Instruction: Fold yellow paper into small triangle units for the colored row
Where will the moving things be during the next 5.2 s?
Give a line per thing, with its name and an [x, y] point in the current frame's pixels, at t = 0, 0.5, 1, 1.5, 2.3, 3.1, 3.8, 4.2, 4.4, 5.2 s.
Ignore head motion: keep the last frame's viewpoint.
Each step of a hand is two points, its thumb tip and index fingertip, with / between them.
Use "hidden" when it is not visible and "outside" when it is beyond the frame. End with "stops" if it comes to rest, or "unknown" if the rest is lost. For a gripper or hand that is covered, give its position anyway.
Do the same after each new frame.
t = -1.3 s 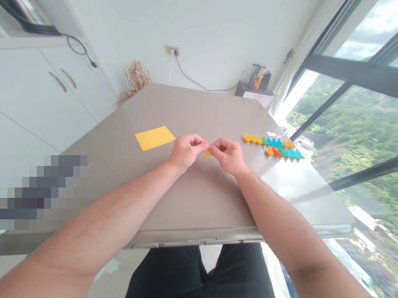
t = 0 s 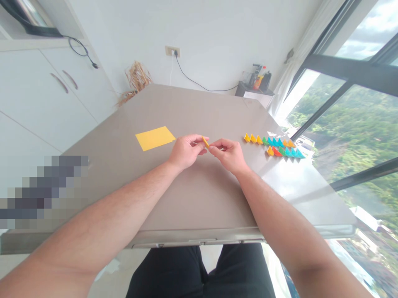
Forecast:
small folded yellow paper: [206, 142] [207, 144] [209, 148] [206, 153] [207, 151] [208, 154] [208, 152] [208, 147] stops
left hand: [210, 142]/[209, 140] [211, 145]/[212, 144] [210, 143]/[214, 147] [206, 149]/[210, 143] [211, 150]/[204, 154] [207, 153]/[202, 154] [209, 149]/[201, 151] [212, 147]/[205, 148] [214, 145]/[205, 146] [211, 142]/[207, 138]
right hand: [209, 148]/[209, 151] [205, 149]/[209, 152] [211, 146]/[210, 148] [213, 156]/[205, 153] [210, 156]/[210, 156] [211, 158]/[211, 157] [211, 152]/[216, 157] [208, 146]/[211, 152] [208, 143]/[212, 147] [208, 143]/[213, 141]

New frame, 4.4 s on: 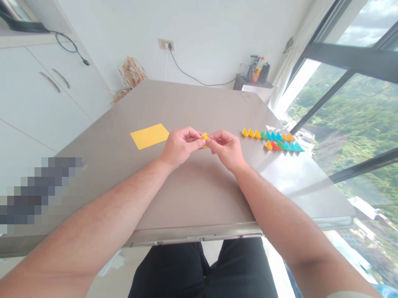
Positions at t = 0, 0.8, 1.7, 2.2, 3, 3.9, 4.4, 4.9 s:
small folded yellow paper: [205, 139] [203, 141] [203, 134] [203, 135] [205, 134] [203, 138] [200, 149] [200, 141]
left hand: [210, 141]/[201, 142] [207, 138]/[203, 134] [202, 137]/[197, 136] [204, 139]/[198, 138] [205, 135]/[200, 131] [202, 136]/[197, 134] [206, 143]/[203, 146] [204, 142]/[201, 144]
right hand: [205, 139]/[209, 143] [204, 140]/[209, 138] [206, 139]/[206, 140] [206, 138]/[206, 141] [204, 139]/[208, 145] [202, 140]/[209, 149] [200, 148]/[210, 154] [203, 148]/[208, 154]

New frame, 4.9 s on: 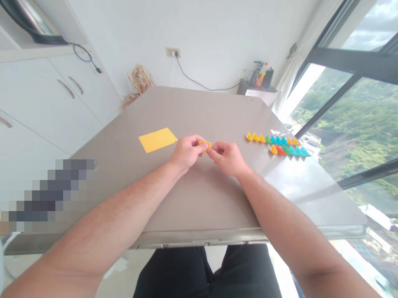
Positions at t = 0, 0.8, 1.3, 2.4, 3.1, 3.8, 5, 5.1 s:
left hand: [210, 146]/[207, 148] [212, 153]/[210, 148] [212, 155]/[211, 151] [208, 146]/[205, 141] [213, 148]/[211, 151] [210, 141]/[208, 145] [212, 145]/[209, 143] [212, 146]/[209, 143]
right hand: [208, 152]/[213, 158] [214, 151]/[218, 156] [211, 152]/[216, 156] [213, 147]/[217, 145] [212, 148]/[210, 147] [213, 148]/[207, 147] [211, 147]/[212, 147] [211, 148]/[212, 148]

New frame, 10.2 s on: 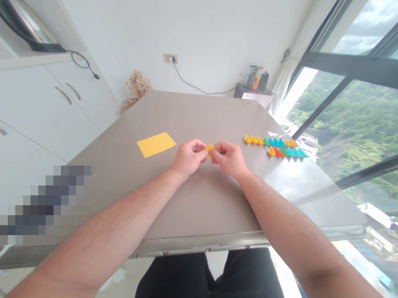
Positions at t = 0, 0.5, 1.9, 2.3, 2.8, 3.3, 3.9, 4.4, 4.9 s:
right hand: [210, 152]/[213, 155] [211, 153]/[211, 148] [209, 150]/[211, 147] [207, 150]/[211, 151] [207, 151]/[211, 152] [206, 150]/[208, 150] [207, 152]/[209, 155] [210, 152]/[212, 154] [210, 152]/[212, 155]

